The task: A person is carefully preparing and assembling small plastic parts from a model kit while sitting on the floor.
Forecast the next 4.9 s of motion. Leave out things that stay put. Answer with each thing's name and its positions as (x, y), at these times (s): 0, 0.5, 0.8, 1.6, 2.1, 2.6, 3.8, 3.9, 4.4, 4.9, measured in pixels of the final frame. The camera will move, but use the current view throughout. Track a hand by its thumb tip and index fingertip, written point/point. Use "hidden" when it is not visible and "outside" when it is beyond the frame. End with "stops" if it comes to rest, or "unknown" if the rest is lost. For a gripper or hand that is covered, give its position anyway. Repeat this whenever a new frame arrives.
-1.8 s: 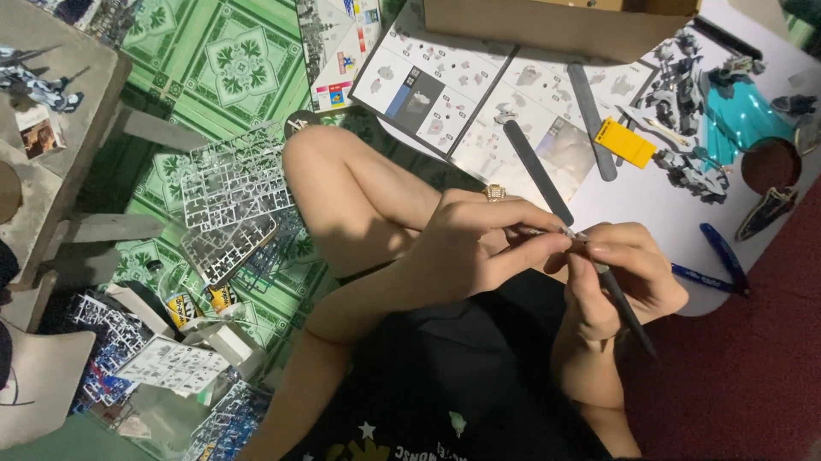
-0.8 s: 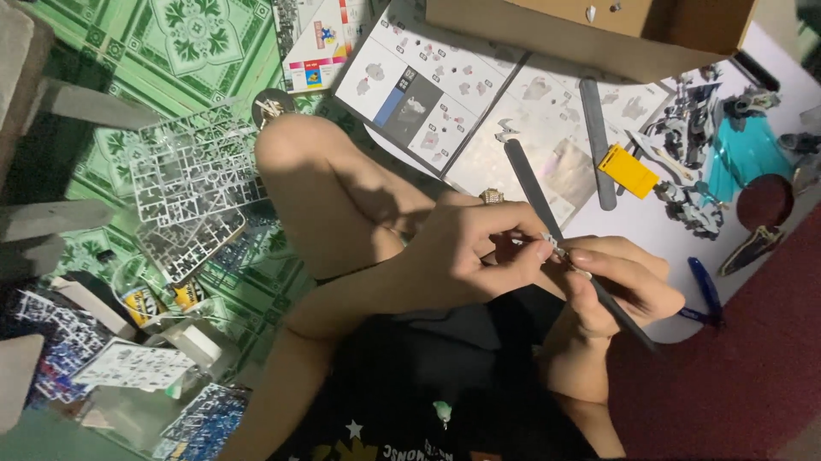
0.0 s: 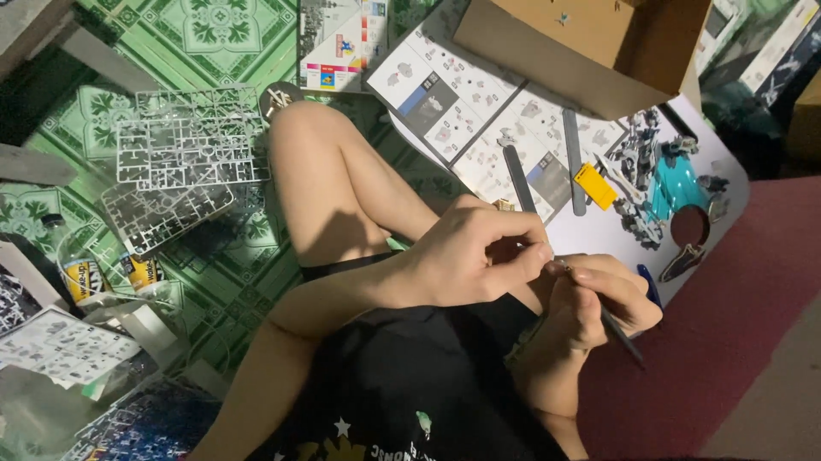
black hobby knife: (608, 321) (650, 314) (659, 318) (655, 313) (650, 314) (640, 312) (623, 291) (624, 287) (607, 281) (605, 285)
small light gray model part: (555, 261) hidden hidden hidden hidden hidden (549, 242) (544, 243) (543, 236) (548, 241)
left hand: (539, 246)/(531, 270) (558, 266)/(549, 275) (567, 271)/(560, 280) (561, 266)/(547, 275) (552, 270)/(539, 279) (541, 271)/(526, 278) (535, 246)/(541, 243) (525, 244)/(531, 234) (534, 239)/(545, 219) (535, 243)/(547, 223)
right hand: (579, 291)/(575, 277) (610, 284)/(615, 268) (607, 293)/(619, 272) (600, 290)/(607, 267) (595, 296)/(599, 274) (590, 298)/(589, 278) (557, 252)/(576, 240) stops

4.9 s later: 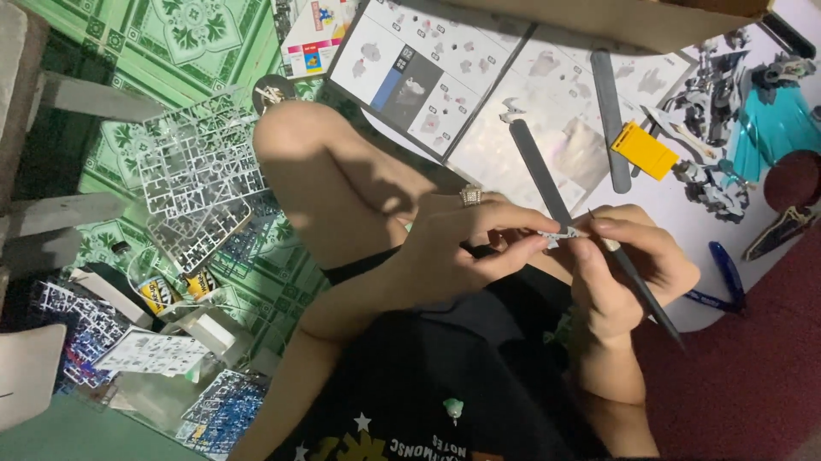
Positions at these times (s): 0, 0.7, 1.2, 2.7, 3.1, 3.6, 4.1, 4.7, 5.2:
black hobby knife: (639, 284) (643, 292) (618, 311) (618, 300) (612, 316) (642, 310) (631, 317) (621, 309) (616, 298)
small light gray model part: (559, 237) (556, 242) (546, 253) (557, 255) (551, 253) (546, 248) (549, 268) (553, 260) (551, 257)
left hand: (537, 245)/(546, 226) (535, 247)/(538, 228) (530, 258)/(535, 241) (541, 254)/(555, 240) (533, 258)/(540, 244) (528, 268)/(531, 263) (544, 292)/(547, 281) (544, 286)/(546, 278) (536, 283)/(539, 278)
right hand: (581, 246)/(601, 227) (624, 261)/(619, 238) (574, 279)/(590, 257) (580, 258)/(601, 244) (574, 279)/(598, 266) (628, 293)/(605, 271) (589, 304)/(592, 280) (586, 302)/(584, 281) (556, 274)/(577, 263)

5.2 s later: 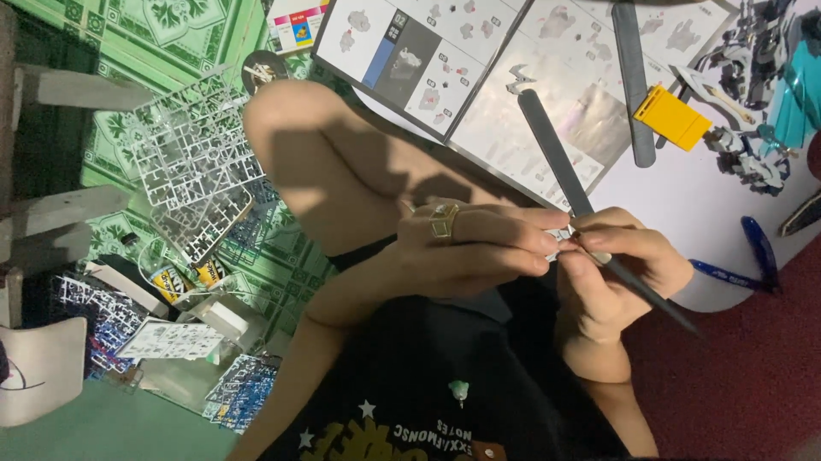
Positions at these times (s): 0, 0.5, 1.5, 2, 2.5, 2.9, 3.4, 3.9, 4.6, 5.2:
black hobby knife: (636, 284) (645, 277) (657, 291) (646, 287) (645, 287) (643, 286) (644, 288) (644, 286) (680, 275) (611, 138)
left hand: (540, 271)/(542, 269) (545, 271)/(558, 268) (543, 230)/(556, 216) (548, 245)/(559, 213) (551, 251)/(562, 223) (548, 254)/(561, 228) (552, 257)/(564, 231) (555, 260)/(563, 231) (547, 239)/(557, 225) (484, 19)/(487, 16)
right hand: (568, 255)/(593, 243) (573, 243)/(608, 227) (601, 262)/(603, 243) (581, 258)/(604, 236) (583, 264)/(602, 242) (581, 268)/(597, 245) (578, 272)/(597, 249) (577, 264)/(593, 242) (648, 230)/(642, 213) (622, 99)/(613, 58)

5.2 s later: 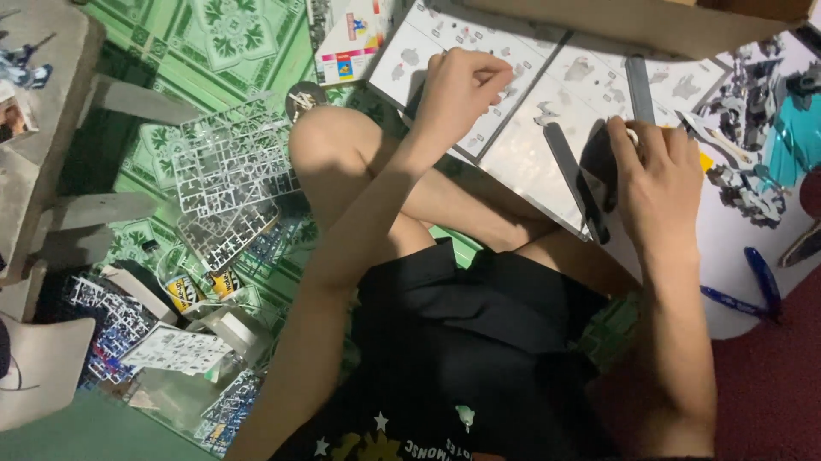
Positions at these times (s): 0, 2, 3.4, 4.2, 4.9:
black hobby knife: (613, 182) (602, 192) (634, 197) outside outside
small light gray model part: hidden hidden (585, 210) outside outside
left hand: (507, 79)/(509, 76) (507, 189)/(521, 162) (571, 229)/(581, 194) outside outside
right hand: (622, 150)/(614, 116) (593, 210)/(611, 189) (607, 227)/(620, 208) outside outside

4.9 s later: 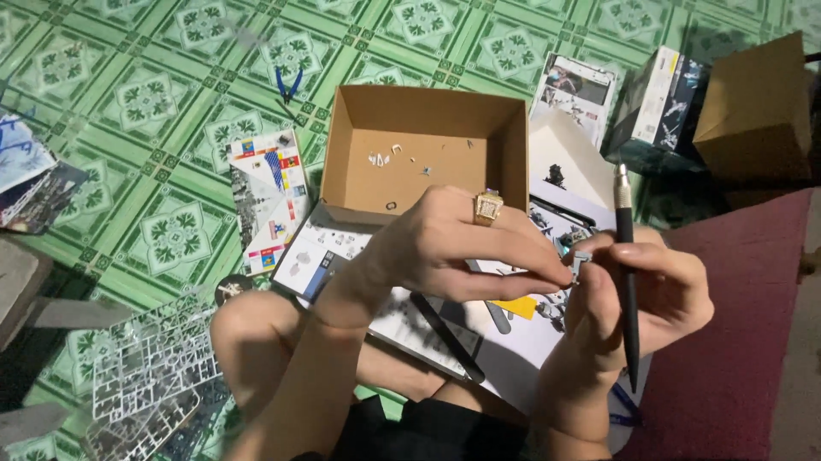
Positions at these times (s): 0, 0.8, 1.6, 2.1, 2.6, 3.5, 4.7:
black hobby knife: (627, 275) (696, 325) (660, 303) hidden hidden (651, 301) (652, 311)
small light gray model part: (572, 266) (544, 199) (530, 206) hidden hidden (543, 213) (534, 227)
left hand: (546, 290)/(556, 279) (546, 216)/(559, 195) (537, 226)/(549, 209) (431, 329)/(418, 332) (468, 285)/(472, 259) (550, 238)/(558, 227) (538, 245)/(526, 258)
right hand: (591, 268)/(629, 250) (705, 370)/(717, 307) (656, 275)/(637, 246) (579, 384)/(553, 339) unknown

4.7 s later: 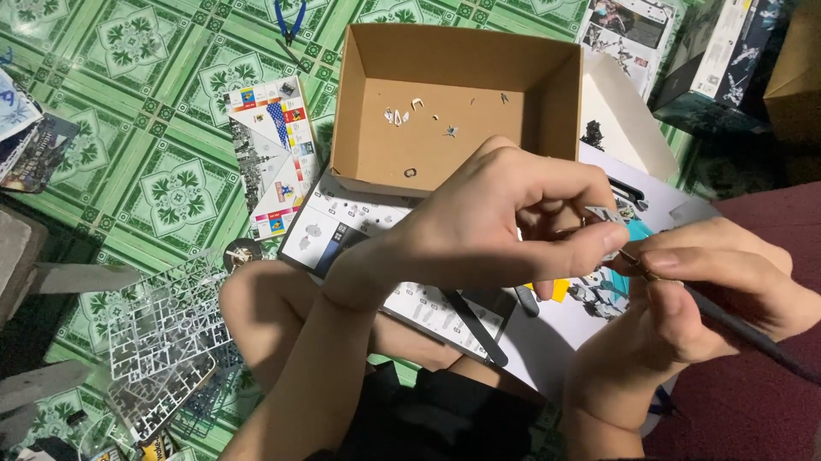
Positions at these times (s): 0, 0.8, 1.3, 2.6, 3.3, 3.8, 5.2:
black hobby knife: (718, 318) (722, 319) (721, 316) (716, 316) (720, 313) (714, 312) (704, 308)
small light gray model part: (602, 219) (603, 222) (602, 221) (599, 222) (616, 208) (612, 213) (609, 214)
left hand: (608, 246)/(584, 259) (613, 249)/(584, 267) (610, 252)/(578, 265) (604, 249)/(581, 263) (613, 240)/(622, 230) (604, 247)/(615, 236) (599, 244)/(610, 238)
right hand: (654, 284)/(666, 256) (654, 287)/(662, 259) (645, 284)/(656, 259) (645, 284)/(656, 262) (674, 277)/(691, 245) (653, 276)/(678, 245) (637, 265)/(660, 241)

